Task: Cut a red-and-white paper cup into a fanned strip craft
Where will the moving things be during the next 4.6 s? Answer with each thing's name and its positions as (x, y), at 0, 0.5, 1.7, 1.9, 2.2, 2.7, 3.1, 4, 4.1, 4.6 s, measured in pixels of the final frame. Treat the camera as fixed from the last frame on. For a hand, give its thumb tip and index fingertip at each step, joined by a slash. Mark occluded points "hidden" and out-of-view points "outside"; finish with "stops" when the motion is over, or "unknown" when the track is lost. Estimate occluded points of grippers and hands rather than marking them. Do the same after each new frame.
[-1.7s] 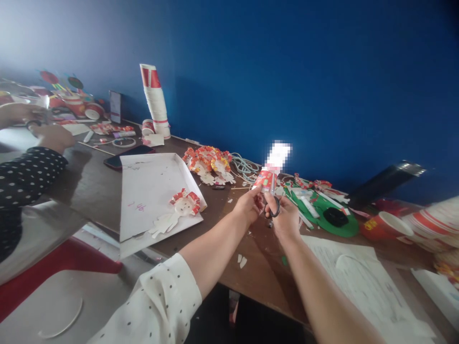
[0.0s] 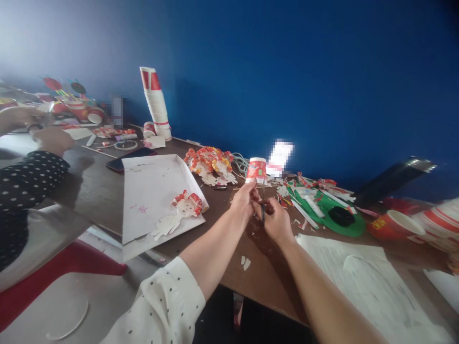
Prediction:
red-and-white paper cup: (256, 171) (262, 174) (265, 173) (266, 173) (264, 173) (268, 177) (268, 178) (271, 181) stops
black-handled scissors: (261, 204) (263, 202) (266, 200) (266, 200) (264, 201) (269, 201) (269, 200) (274, 201) (277, 199) (279, 200)
left hand: (255, 177)/(254, 185) (258, 179)/(258, 189) (263, 182)/(261, 190) (262, 179)/(263, 188) (260, 179)/(260, 189) (263, 182)/(262, 193) (264, 183)/(265, 193) (266, 184)/(266, 192) stops
right hand: (254, 205)/(258, 207) (257, 205)/(260, 206) (262, 203)/(265, 205) (262, 203)/(264, 205) (260, 203)/(263, 204) (262, 199)/(264, 201) (262, 198)/(264, 200) (267, 192)/(267, 200) (269, 190)/(269, 202) (270, 193)/(272, 205)

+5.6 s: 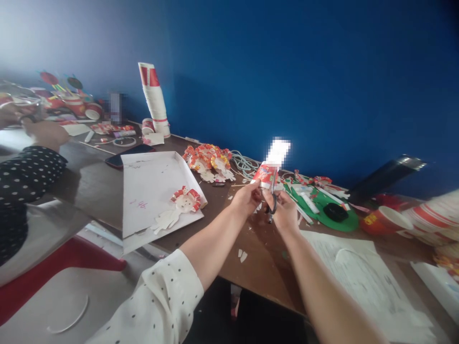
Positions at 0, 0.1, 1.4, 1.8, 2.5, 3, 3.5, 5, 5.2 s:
black-handled scissors: (273, 196) (272, 196) (261, 198) (261, 197) (264, 197) (267, 197) (272, 197) (276, 195) (276, 195)
right hand: (265, 190)/(269, 198) (263, 191)/(268, 198) (255, 201)/(259, 203) (256, 199)/(260, 202) (258, 196)/(261, 198) (259, 194)/(262, 198) (262, 192)/(266, 197) (269, 189)/(271, 198) (269, 190)/(272, 201)

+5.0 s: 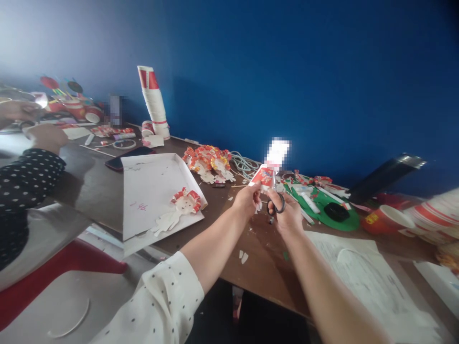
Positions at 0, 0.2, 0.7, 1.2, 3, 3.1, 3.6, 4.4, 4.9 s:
red-and-white paper cup: (265, 177) (264, 177) (267, 176) (255, 171) (273, 175) (273, 175) (272, 176) (272, 177) (264, 176)
black-handled scissors: (276, 195) (276, 195) (274, 196) (259, 202) hidden (294, 192) (294, 194) (295, 192) (291, 192)
left hand: (260, 181)/(257, 185) (260, 181)/(256, 185) (261, 182)/(260, 185) (255, 176)/(254, 183) (273, 182)/(271, 184) (267, 179)/(266, 179) (267, 179)/(265, 174) (266, 181)/(266, 183) (265, 178)/(259, 176)
right hand: (269, 189)/(271, 199) (269, 190)/(272, 201) (264, 191)/(267, 195) (252, 201)/(256, 201) unknown

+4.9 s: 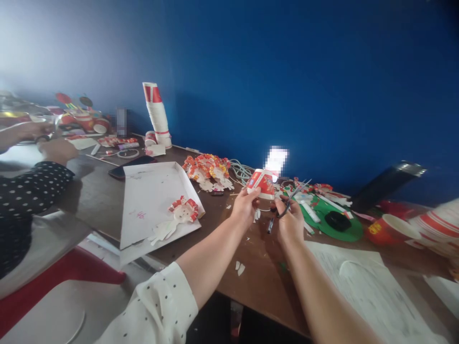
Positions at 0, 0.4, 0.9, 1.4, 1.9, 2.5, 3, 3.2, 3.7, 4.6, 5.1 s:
red-and-white paper cup: (261, 184) (262, 180) (271, 187) (292, 186) (279, 187) (274, 187) (246, 170) (250, 168) (257, 173) (258, 179) (260, 179)
black-handled scissors: (288, 201) (287, 204) (294, 202) (313, 202) (301, 202) (298, 202) (263, 211) (262, 211) (265, 210) (265, 208) (265, 206)
left hand: (262, 187)/(257, 184) (265, 187)/(263, 189) (275, 198)/(277, 203) (284, 207)/(279, 214) (277, 198)/(276, 201) (275, 198)/(273, 200) (250, 181)/(251, 180) (250, 180)/(251, 180) (258, 185)/(256, 187) (260, 189)/(258, 193) (261, 188)/(260, 191)
right hand: (276, 197)/(281, 196) (274, 197)/(276, 196) (283, 197)/(286, 195) (303, 195)/(309, 194) (292, 197)/(294, 195) (286, 196)/(288, 193) (253, 214)/(257, 213) (252, 215)/(256, 213) (255, 212)/(257, 208) (256, 208)/(255, 207) (258, 206)/(260, 216)

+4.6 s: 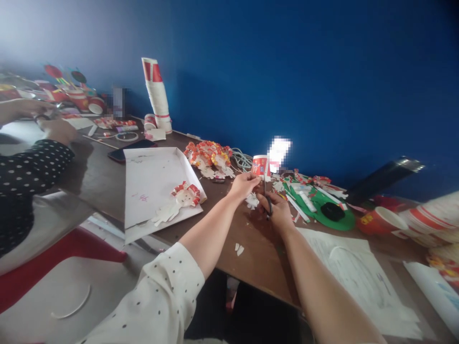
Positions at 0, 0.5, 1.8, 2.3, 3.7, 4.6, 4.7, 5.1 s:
right hand: (258, 195)/(256, 195) (259, 193)/(261, 203) (253, 195)/(253, 195) (255, 192)/(254, 194) (252, 195)/(251, 196) (256, 191)/(257, 205) stops

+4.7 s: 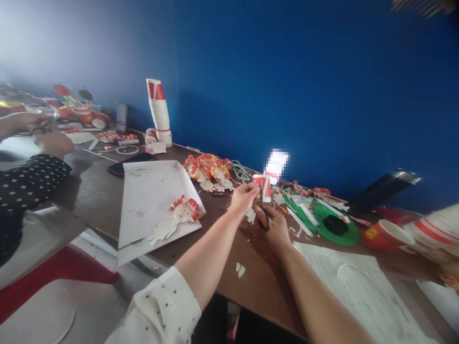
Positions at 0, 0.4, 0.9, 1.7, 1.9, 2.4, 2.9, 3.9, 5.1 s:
black-handled scissors: (263, 210) (263, 210) (263, 210) (263, 211) (263, 211) (262, 209) (264, 210) (285, 204) (285, 206)
left hand: (262, 188)/(256, 192) (262, 188)/(257, 193) (261, 188)/(256, 193) (259, 188)/(256, 193) (259, 188)/(256, 194) (258, 186)/(256, 192) (259, 186)/(256, 192) (254, 181)/(250, 185) (267, 190)/(263, 192)
right hand: (256, 206)/(257, 219) (255, 206)/(258, 220) (255, 207)/(256, 217) (253, 207)/(254, 214) (254, 208)/(254, 215) (253, 208)/(253, 212) (254, 209)/(255, 214) (274, 200)/(275, 202) (275, 201)/(280, 200)

